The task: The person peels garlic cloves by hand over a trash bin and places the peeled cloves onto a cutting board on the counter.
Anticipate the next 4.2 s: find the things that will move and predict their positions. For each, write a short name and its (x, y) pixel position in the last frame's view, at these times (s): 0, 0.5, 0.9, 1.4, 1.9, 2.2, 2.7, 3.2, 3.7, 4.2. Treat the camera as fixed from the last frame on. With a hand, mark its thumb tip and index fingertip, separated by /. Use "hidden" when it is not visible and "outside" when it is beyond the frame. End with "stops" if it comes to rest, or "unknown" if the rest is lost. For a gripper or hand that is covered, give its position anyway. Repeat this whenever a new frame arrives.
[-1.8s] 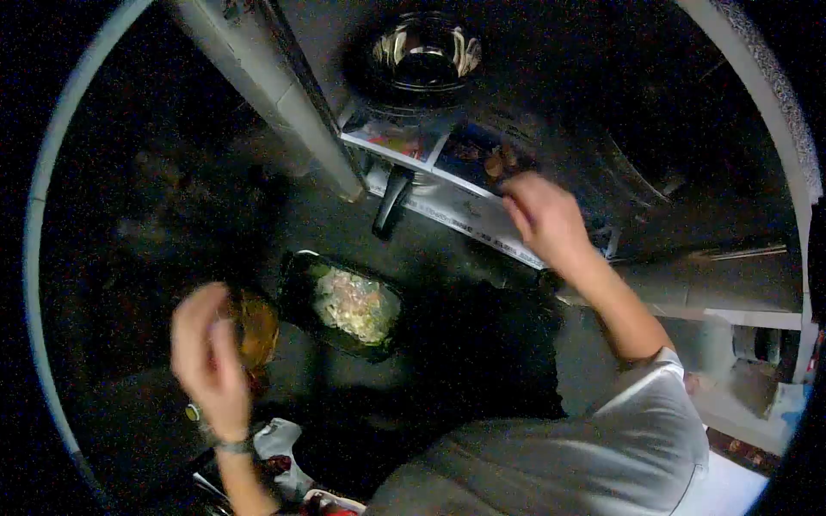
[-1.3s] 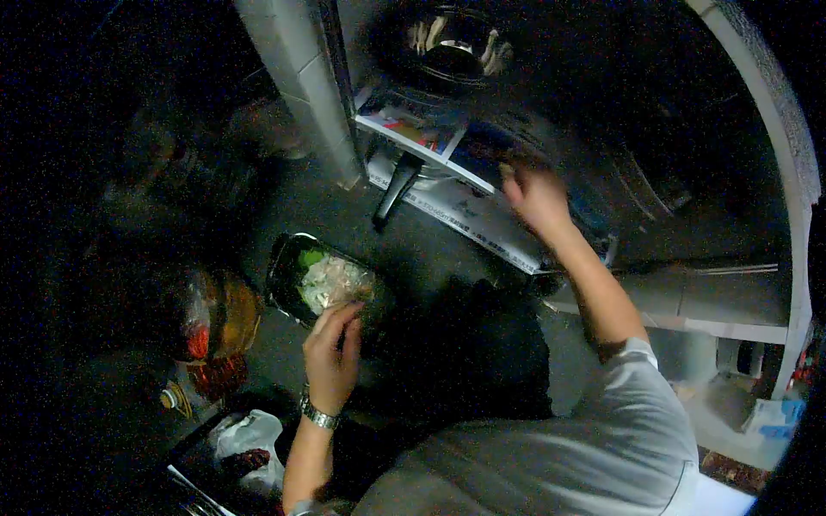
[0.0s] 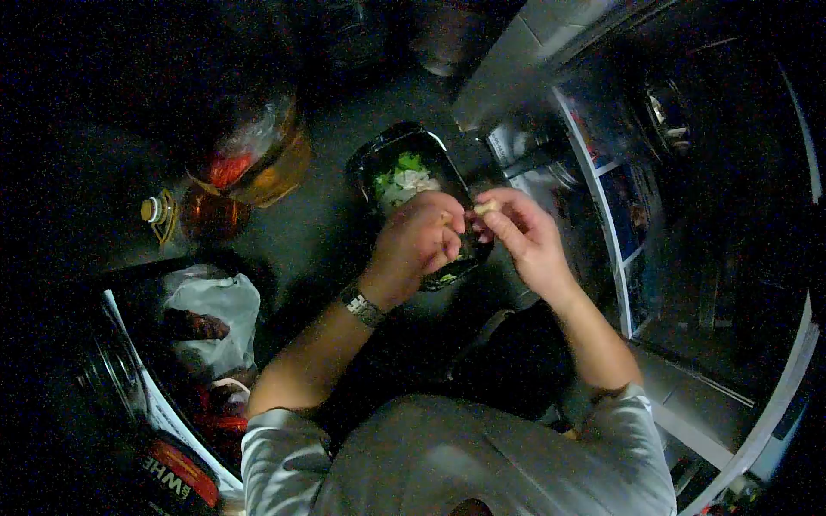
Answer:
plump garlic clove: (485, 206) (489, 216) (492, 223) (483, 230) (486, 225) (486, 225) hidden hidden hidden hidden
left hand: (447, 208)/(460, 213) (450, 218)/(450, 182) (461, 232)/(465, 188) (450, 214)/(447, 210) (450, 220)/(447, 214) (449, 218)/(450, 216) (453, 225)/(450, 218) (452, 226)/(457, 217) (455, 225)/(456, 215) (447, 214)/(454, 201)
right hand: (489, 210)/(479, 201) (488, 201)/(477, 212) (464, 220)/(464, 224) (459, 221)/(462, 219) (462, 225)/(462, 225) (468, 219)/(468, 215) (467, 213)/(469, 216) (470, 210)/(463, 217) (468, 220)/(462, 226) (490, 199)/(484, 204)

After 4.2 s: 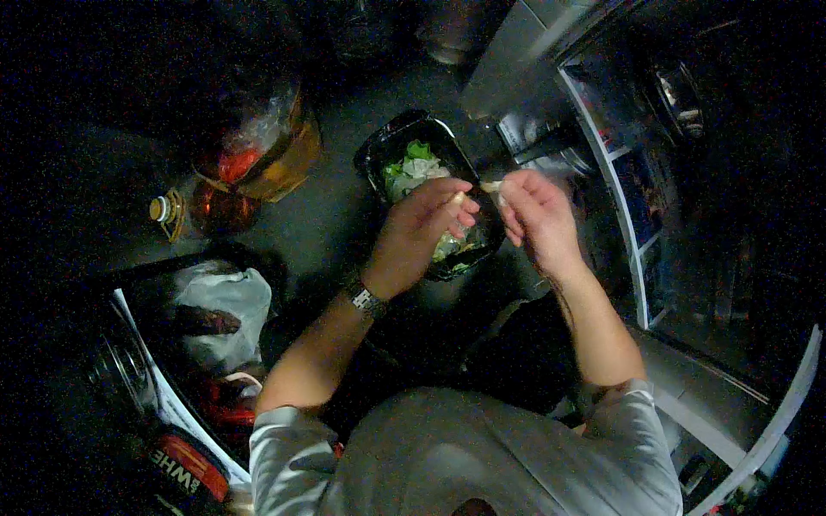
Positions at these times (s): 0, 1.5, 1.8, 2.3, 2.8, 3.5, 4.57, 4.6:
left hand: (458, 201)/(466, 187) (455, 213)/(456, 198) (458, 213)/(456, 199) (447, 195)/(447, 179) (451, 202)/(460, 191) (452, 206)/(459, 186) (417, 183)/(427, 178) (418, 185)/(428, 180)
right hand: (503, 185)/(497, 190) (469, 209)/(466, 212) (474, 209)/(468, 211) (479, 199)/(480, 203) (458, 208)/(453, 202) (466, 207)/(467, 197) (483, 206)/(478, 188) (483, 206)/(477, 184)

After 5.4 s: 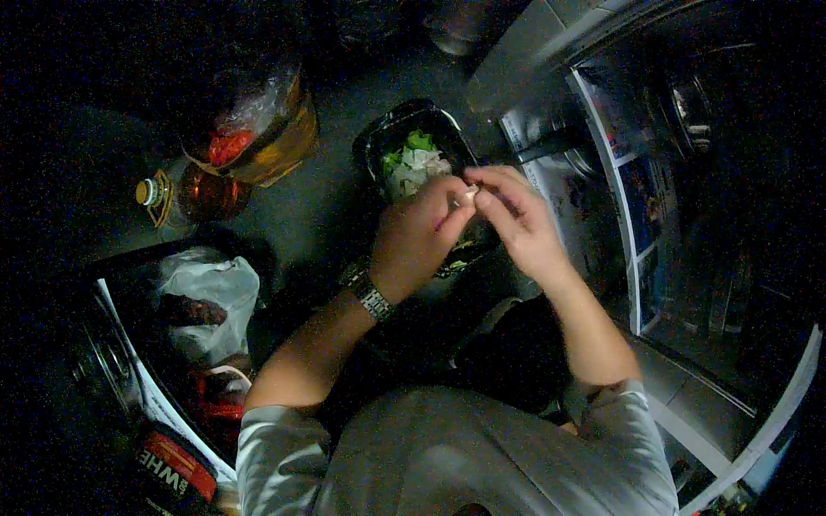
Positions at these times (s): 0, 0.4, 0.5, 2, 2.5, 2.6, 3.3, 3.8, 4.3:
plump garlic clove: (470, 193) (465, 192) (469, 193) (473, 212) (468, 197) (470, 197) (464, 198) (461, 198) (458, 195)
left hand: (468, 211)/(459, 198) (466, 196)/(459, 194) (469, 201)/(462, 197) (457, 224)/(456, 210) (468, 195)/(464, 207) (464, 195)/(463, 205) (452, 227)/(457, 188) (470, 210)/(468, 207) (460, 205)/(462, 185)
right hand: (481, 192)/(472, 168) (475, 201)/(468, 193) (476, 202)/(470, 190) (472, 201)/(466, 209) (474, 202)/(467, 187) (469, 210)/(465, 190) (478, 206)/(474, 210) (479, 208)/(484, 208) (488, 197)/(497, 200)

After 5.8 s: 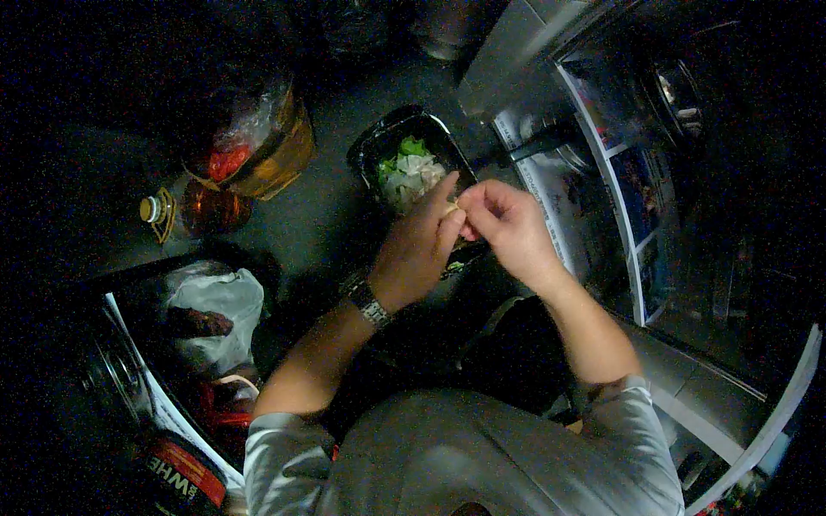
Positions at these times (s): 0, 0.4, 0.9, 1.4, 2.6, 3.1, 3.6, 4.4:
plump garlic clove: (453, 206) (448, 197) (440, 192) (445, 196) (398, 205) (426, 201) (411, 234) hidden
left hand: (456, 214)/(451, 174) (449, 204)/(452, 183) (443, 197)/(447, 175) (447, 201)/(446, 182) (400, 183)/(414, 180) (437, 170)/(445, 169) (427, 203)/(433, 202) (436, 209)/(438, 198)
right hand: (465, 201)/(463, 209) (469, 194)/(461, 201) (474, 194)/(478, 196) (464, 202)/(467, 195) (527, 196)/(527, 174) (647, 175)/(652, 197) (640, 222)/(648, 220) (633, 177)/(638, 173)

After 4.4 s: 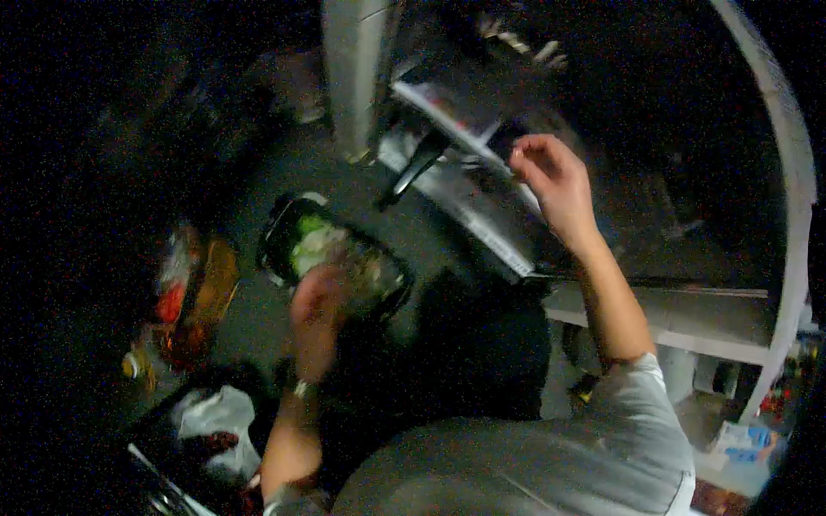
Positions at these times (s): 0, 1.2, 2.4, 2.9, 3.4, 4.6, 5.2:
pale garlic clove: (518, 152) (351, 272) hidden (338, 269) (345, 276) stops
left hand: (336, 283)/(337, 268) (352, 280)/(347, 249) (319, 293)/(318, 268) (341, 278)/(341, 258) (346, 278)/(340, 263) (336, 283)/(331, 260) (351, 281)/(342, 260)
right hand: (516, 159)/(521, 150) (368, 265)/(365, 262) (376, 255)/(379, 251) (356, 264)/(356, 256) (353, 278)/(353, 270) (355, 263)/(348, 258) (355, 273)/(350, 262)

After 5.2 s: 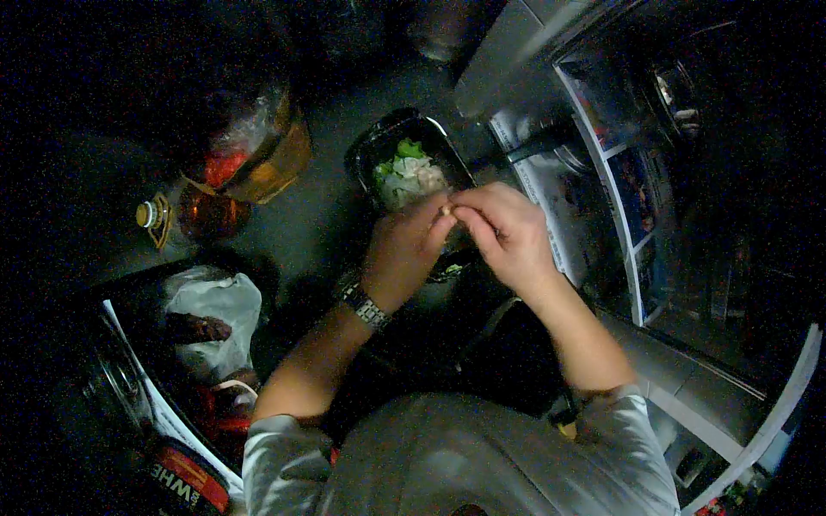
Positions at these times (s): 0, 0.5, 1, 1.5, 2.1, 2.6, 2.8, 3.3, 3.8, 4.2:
left hand: (453, 217)/(449, 195) (451, 222)/(446, 217) (450, 221)/(450, 199) (442, 211)/(447, 191) (441, 206)/(455, 201) (444, 204)/(454, 201) (435, 198)/(445, 193) (424, 193)/(439, 201) (435, 199)/(445, 204) (440, 200)/(449, 198)
right hand: (465, 210)/(464, 198) (463, 222)/(467, 216) (481, 196)/(489, 195) (469, 200)/(465, 199) (462, 208)/(458, 210) (464, 210)/(457, 211) (485, 193)/(475, 195) (464, 201)/(464, 191) (457, 206)/(458, 205) (457, 204)/(456, 203)

